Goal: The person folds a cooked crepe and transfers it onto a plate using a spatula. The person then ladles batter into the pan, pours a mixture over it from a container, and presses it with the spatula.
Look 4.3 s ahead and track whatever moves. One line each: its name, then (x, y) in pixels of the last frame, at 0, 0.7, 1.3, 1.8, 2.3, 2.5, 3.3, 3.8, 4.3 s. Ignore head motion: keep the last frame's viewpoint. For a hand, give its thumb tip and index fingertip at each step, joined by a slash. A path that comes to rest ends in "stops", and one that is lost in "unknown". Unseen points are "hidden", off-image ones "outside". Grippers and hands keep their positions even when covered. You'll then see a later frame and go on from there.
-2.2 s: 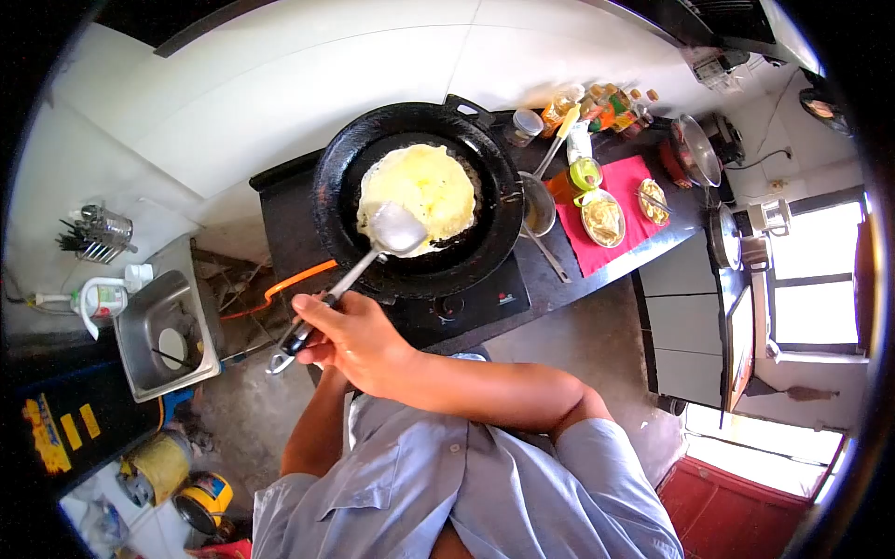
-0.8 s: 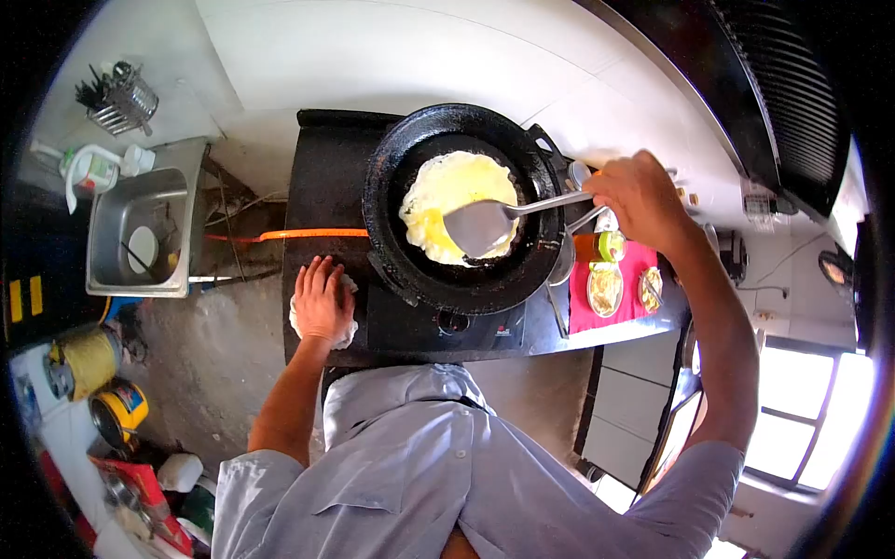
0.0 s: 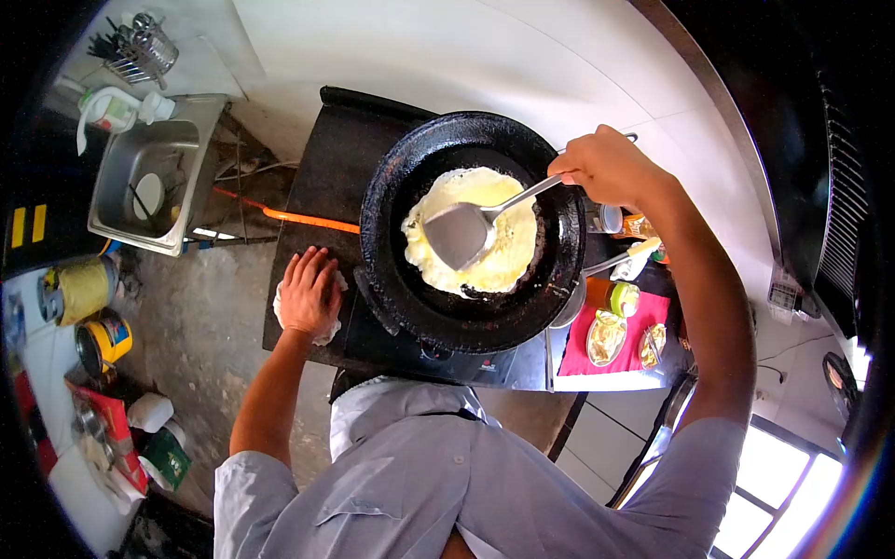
metal spatula with black handle: (509, 204) (566, 205) (550, 250) (523, 285) (449, 341) (484, 287) (539, 340) (514, 305) (523, 271)
right hand: (571, 176)/(561, 179) (629, 226)/(621, 213) (587, 299)/(586, 295) (536, 340)/(533, 342) (457, 409)/(458, 415) (471, 342)/(470, 351) (556, 403)/(556, 392) (524, 364)/(524, 365) (531, 322)/(526, 324)

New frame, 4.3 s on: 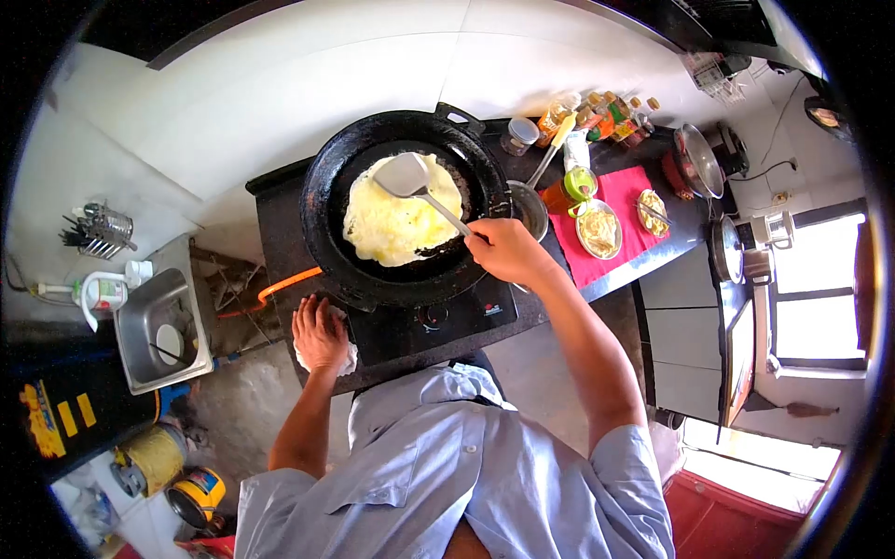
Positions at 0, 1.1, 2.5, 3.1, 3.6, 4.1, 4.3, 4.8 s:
metal spatula with black handle: (436, 205) (427, 304) (496, 246) (493, 273) (475, 230) (458, 284) (443, 235) (423, 231)
left hand: (334, 317)/(322, 297) (334, 321)/(323, 300) (336, 319)/(323, 299) (337, 323)/(323, 303) (333, 332)/(313, 317) stops
right hand: (469, 238)/(473, 244) (465, 353)/(473, 359) (527, 298)/(529, 287) (531, 317)/(532, 310) (502, 274)/(497, 274) (490, 325)/(490, 330) (464, 273)/(467, 277) (443, 265)/(449, 272)

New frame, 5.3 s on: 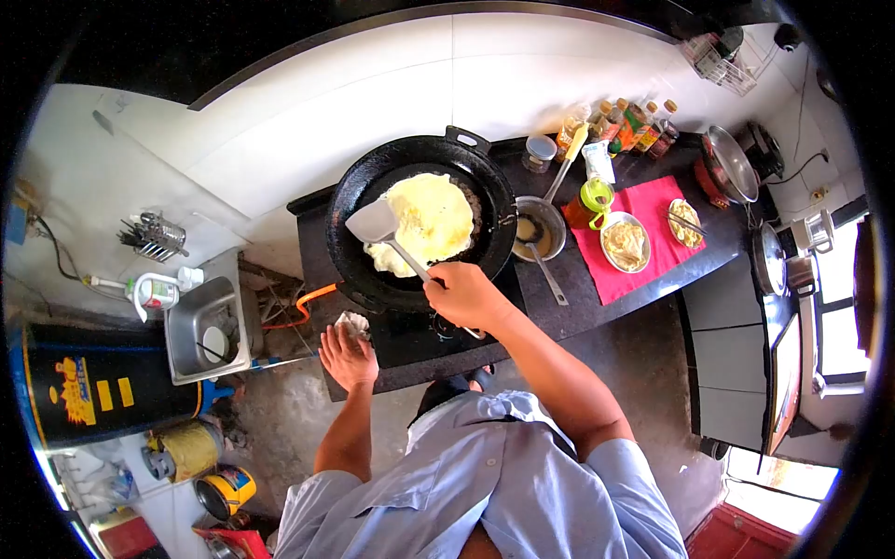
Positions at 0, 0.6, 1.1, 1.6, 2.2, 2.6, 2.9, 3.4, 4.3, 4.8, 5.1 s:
metal spatula with black handle: (404, 254) (419, 246) (476, 261) (450, 316) (442, 309) (432, 317) (429, 307) (427, 294) (435, 317) (441, 310) (458, 309)
left hand: (358, 337)/(339, 324) (359, 338)/(339, 324) (360, 338)/(339, 324) (359, 336)/(338, 323) (359, 339)/(338, 324) (360, 338)/(339, 323) (360, 338)/(338, 323) (359, 339)/(339, 324) (360, 352)/(352, 336) (362, 352)/(352, 330) (359, 350)/(350, 328)
right hand: (430, 284)/(437, 295) (443, 275)/(451, 281) (491, 297)/(499, 304) (478, 355)/(484, 364) (471, 353)/(472, 363) (459, 357)/(462, 366) (458, 352)/(455, 359) (461, 349)/(462, 356) (463, 359)/(448, 347) (474, 350)/(454, 336) (489, 341)/(468, 331)

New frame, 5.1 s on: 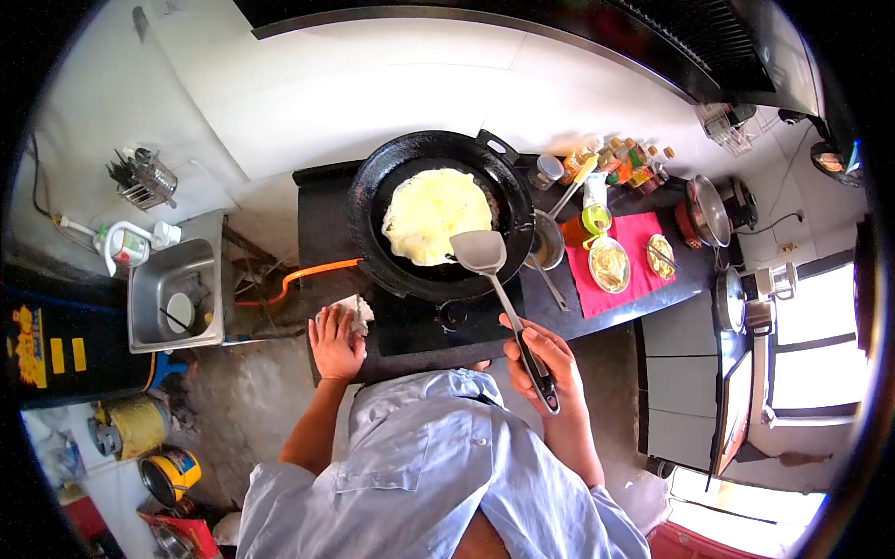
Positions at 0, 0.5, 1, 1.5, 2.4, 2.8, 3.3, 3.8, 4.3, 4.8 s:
metal spatula with black handle: (503, 299) (493, 313) (496, 303) (515, 293) (580, 252) (563, 230) (566, 215) (556, 223) (559, 238) (569, 279)
right hand: (534, 330)/(508, 320) (530, 327)/(505, 336) (528, 312)/(509, 324) (547, 304)/(529, 302) (594, 257)/(583, 259) (574, 224)/(578, 236) (581, 210)/(587, 228) (573, 220)/(570, 236) (573, 257)/(562, 251) (580, 332)/(564, 302)

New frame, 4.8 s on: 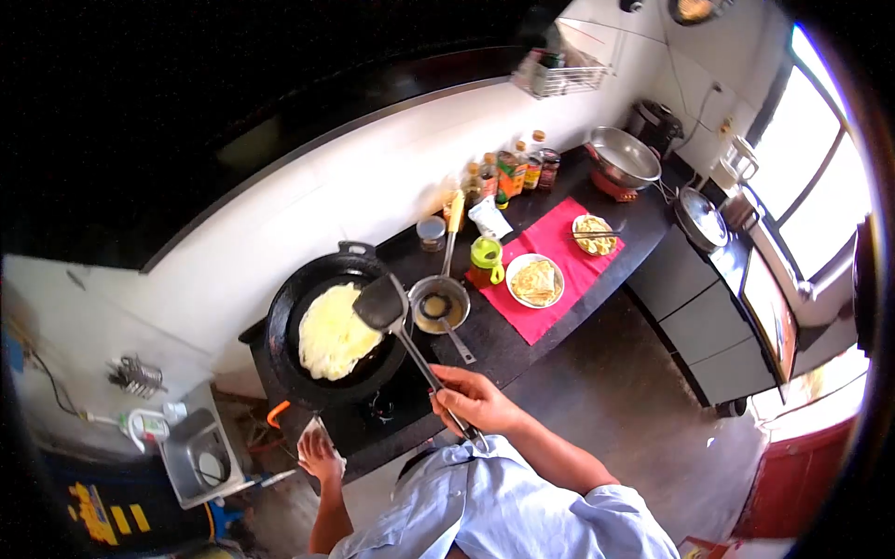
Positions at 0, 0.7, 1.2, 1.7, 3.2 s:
metal spatula with black handle: (413, 351) (463, 354) (429, 367) (407, 362) (411, 358)
right hand: (441, 393)/(425, 369) (493, 404)/(470, 376) (456, 413)/(441, 408) (432, 410)/(415, 398) (434, 402)/(420, 388)

